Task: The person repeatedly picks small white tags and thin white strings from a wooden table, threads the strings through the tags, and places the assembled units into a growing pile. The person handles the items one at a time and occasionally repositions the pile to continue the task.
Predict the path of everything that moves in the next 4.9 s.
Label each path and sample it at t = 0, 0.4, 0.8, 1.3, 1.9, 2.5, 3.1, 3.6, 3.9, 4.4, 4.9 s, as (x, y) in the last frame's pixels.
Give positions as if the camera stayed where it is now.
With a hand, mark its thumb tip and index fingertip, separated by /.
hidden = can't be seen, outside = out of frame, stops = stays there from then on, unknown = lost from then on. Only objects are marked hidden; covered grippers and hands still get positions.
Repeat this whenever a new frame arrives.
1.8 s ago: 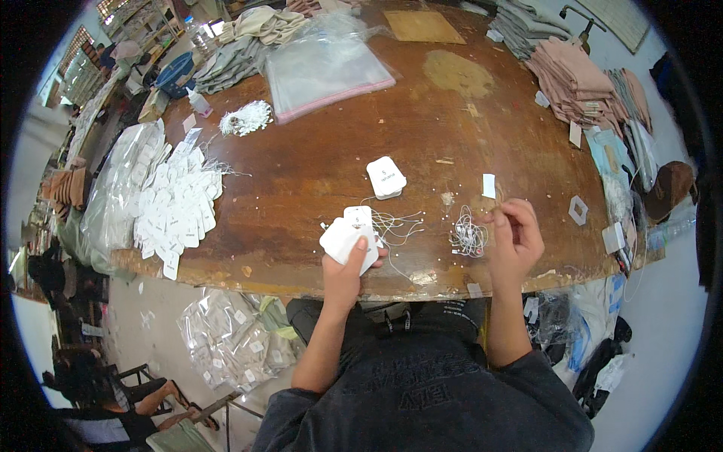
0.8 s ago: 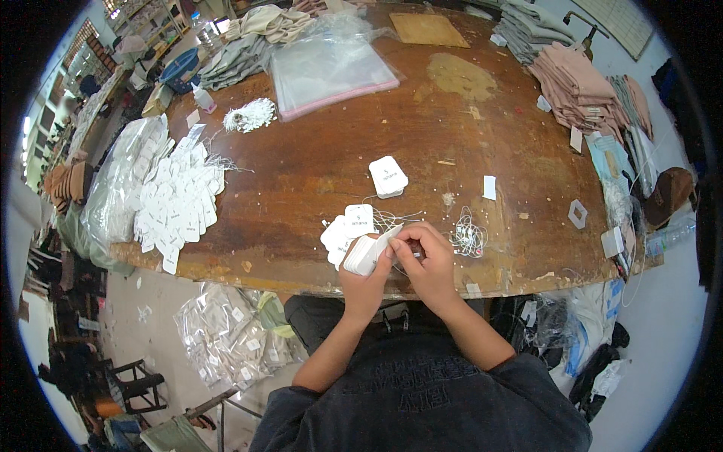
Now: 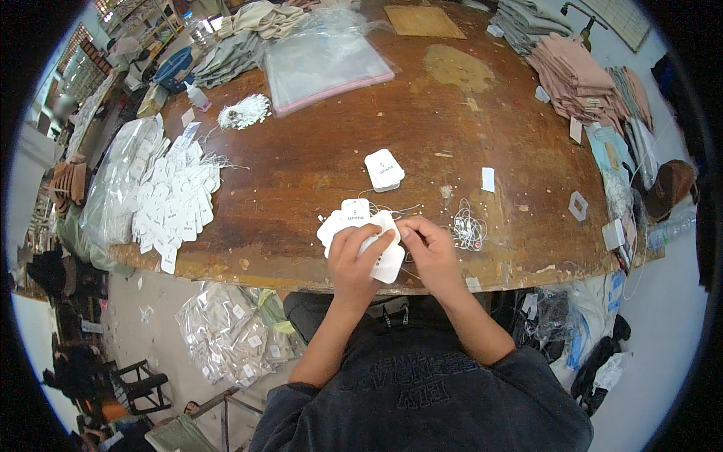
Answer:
stack of white tags: (382, 259) (353, 249) (312, 233) (335, 240) (373, 249) (402, 257) (370, 244) (373, 248) (372, 249) (367, 243) (364, 250)
thin white string: (401, 226) (425, 205) (405, 191) stops
thin white string: hidden hidden hidden (473, 210) (473, 212) (426, 238) (408, 241) (414, 224) (400, 237) (415, 227) (406, 232)
left hand: (388, 253)/(391, 231) (372, 245)/(369, 234) (331, 224)/(331, 218) (353, 232)/(353, 225) (392, 245)/(393, 239) (420, 261)/(420, 253) (389, 237)/(386, 227) (387, 242)/(393, 229) (370, 237)/(381, 219) (384, 234)/(377, 222) (386, 240)/(378, 227)
right hand: (398, 231)/(396, 229) (464, 191)/(467, 198) (465, 209)/(469, 208) (479, 207)/(481, 208) (480, 209)/(480, 209) (432, 233)/(436, 241) (412, 245)/(416, 249) (421, 224)/(419, 215) (407, 244)/(405, 241) (422, 232)/(426, 235) (405, 231)/(405, 233)

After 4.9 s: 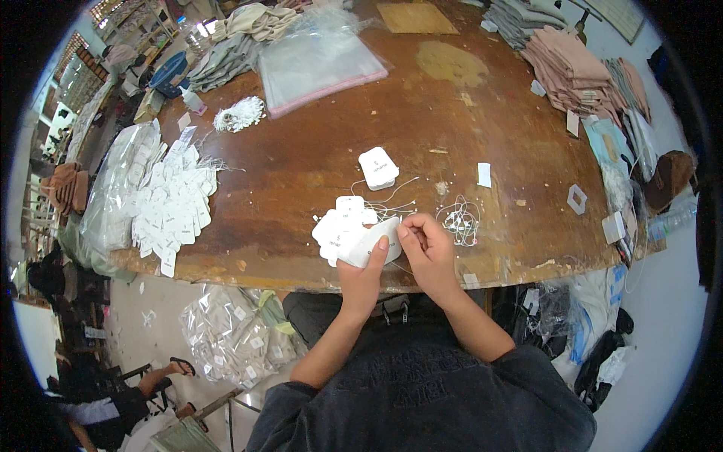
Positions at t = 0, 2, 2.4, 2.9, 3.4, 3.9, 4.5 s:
stack of white tags: (359, 249) (327, 240) (320, 253) (352, 246) (351, 248) (368, 259) (379, 269)
white tag: (384, 240) (366, 234) hidden hidden hidden hidden hidden
thin white string: (401, 229) (385, 215) hidden hidden hidden hidden hidden
thin white string: hidden hidden hidden hidden (460, 220) (501, 196) (398, 243)
left hand: (381, 238)/(373, 226) (341, 235)/(330, 226) (333, 245)/(332, 237) (366, 243)/(363, 234) (369, 241)/(370, 235) (384, 254)/(384, 247) (397, 267)/(398, 249)
right hand: (401, 229)/(400, 230) (393, 214)/(397, 202) (348, 247)/(347, 231) (466, 221)/(473, 216) (460, 224)/(464, 222) (511, 207)/(506, 211) (401, 249)/(398, 249)

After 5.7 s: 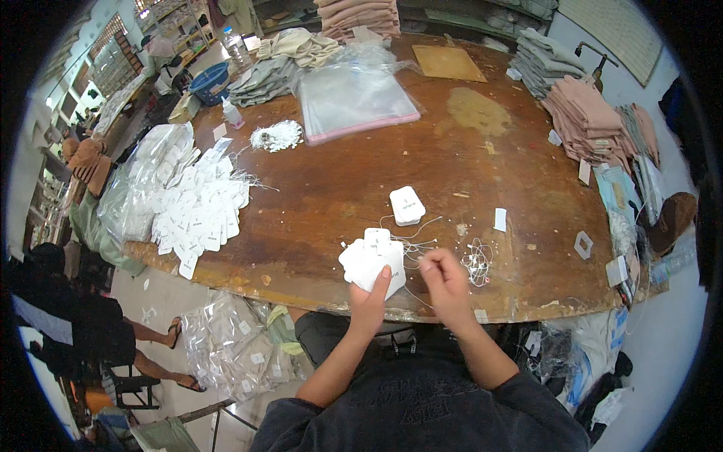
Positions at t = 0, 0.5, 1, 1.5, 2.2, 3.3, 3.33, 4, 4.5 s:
stack of white tags: (367, 269) (366, 277) (386, 286) (359, 267) (386, 277) (378, 272) (378, 272) (369, 280) (383, 285)
white tag: (389, 267) (387, 262) (391, 252) (384, 253) (389, 252) hidden hidden hidden hidden
thin white string: (416, 261) (401, 253) (405, 250) (439, 237) hidden hidden hidden hidden hidden
thin white string: hidden hidden hidden hidden (430, 256) (408, 267) (408, 267) (404, 258) (407, 268)
left hand: (386, 267)/(383, 256) (390, 267)/(384, 258) (392, 276)/(394, 262) (377, 266)/(372, 255) (405, 276)/(406, 269) (387, 266)/(387, 256) (388, 267)/(387, 256) (393, 272)/(387, 263) (399, 275)/(395, 266)
right hand: (426, 260)/(423, 262) (399, 261)/(400, 260) (404, 261)/(400, 261) (475, 225)/(478, 228) (443, 258)/(440, 251) (410, 272)/(410, 266) (409, 271)/(408, 264) (404, 266)/(405, 264) (408, 265)/(409, 263)

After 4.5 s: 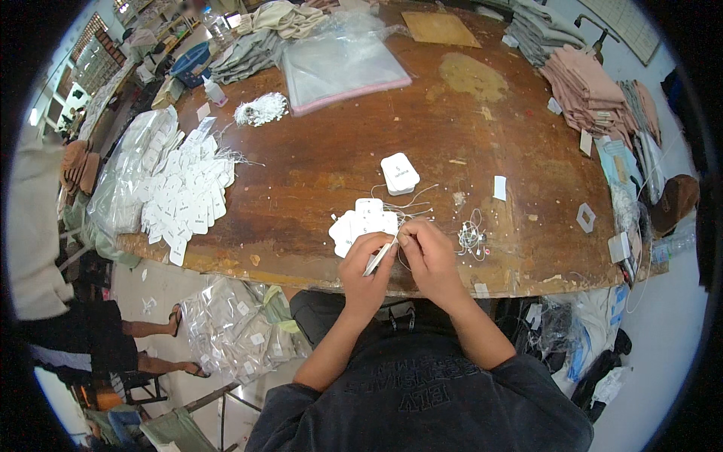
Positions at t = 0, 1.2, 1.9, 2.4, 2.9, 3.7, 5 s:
stack of white tags: (376, 260) (327, 238) (401, 254) (373, 247) (371, 249) (366, 253) (309, 240)
white tag: (390, 243) (382, 230) (382, 230) hidden hidden hidden hidden
white tag: hidden hidden hidden hidden (388, 249) (388, 238) (382, 234)
thin white string: hidden hidden (425, 239) (435, 241) (408, 232) (402, 229) hidden
left hand: (393, 248)/(389, 239) (352, 230)/(343, 222) (421, 254)/(420, 246) (391, 240)/(394, 232) (387, 242)/(385, 230) (392, 244)/(383, 234) (320, 227)/(305, 215)
right hand: (402, 238)/(403, 236) (455, 262)/(454, 252) (434, 253)/(432, 246) (475, 226)/(477, 242) (409, 234)/(409, 229) (402, 234)/(404, 232) (465, 210)/(467, 210)

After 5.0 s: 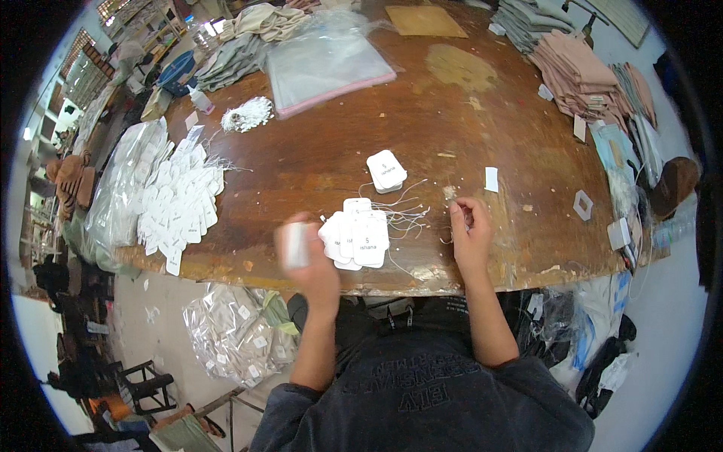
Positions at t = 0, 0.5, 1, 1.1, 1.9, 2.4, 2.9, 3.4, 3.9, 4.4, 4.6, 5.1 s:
stack of white tags: (296, 244) hidden hidden hidden (362, 252) (360, 258) (381, 268) (342, 241) (307, 233) (356, 241) (368, 246) (357, 242)
white tag: hidden hidden hidden hidden (384, 240) (383, 239) (383, 234) (364, 225) (371, 234) hidden hidden hidden
thin white string: hidden hidden hidden hidden (425, 229) (395, 232) (399, 234) hidden hidden hidden hidden hidden
thin white string: hidden hidden hidden hidden hidden hidden hidden hidden (467, 237) (476, 246) (467, 219) (415, 218)
right hand: (456, 204)/(458, 204) (472, 203)/(471, 201) (447, 251)/(446, 242) (448, 249)/(445, 241) (432, 227)/(433, 223) (396, 241)/(399, 240) (399, 243)/(398, 240) (475, 221)/(476, 219) (479, 250)/(475, 242) (484, 246)/(482, 239) (483, 216)/(482, 209) (430, 217)/(439, 214)

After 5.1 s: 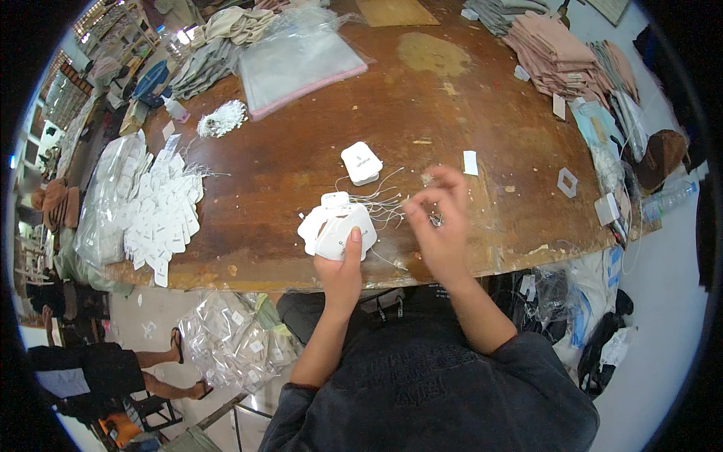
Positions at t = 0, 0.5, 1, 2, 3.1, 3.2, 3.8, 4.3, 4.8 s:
stack of white tags: (337, 237) (338, 249) (370, 259) (299, 232) (341, 244) (340, 240) (340, 248) (362, 258) (354, 257)
thin white string: (392, 208) (370, 220) (377, 221) hidden hidden hidden hidden hidden hidden
thin white string: hidden hidden hidden (439, 207) (374, 233) (373, 228) (373, 219) (376, 216) (417, 203)
left hand: (355, 229)/(348, 217) (362, 237)/(351, 226) (373, 245)/(370, 232) (317, 219)/(307, 211) (354, 236)/(350, 221) (354, 234)/(349, 220) (364, 234)/(353, 224) (373, 241)/(366, 230) (368, 244)/(362, 237)
right hand: (408, 206)/(417, 201) (370, 228)/(373, 223) (379, 228)/(372, 226) (437, 231)/(435, 223) (383, 233)/(378, 226) (382, 231)/(377, 225) (374, 227)/(376, 225) (375, 226)/(377, 222) (448, 183)/(446, 191)

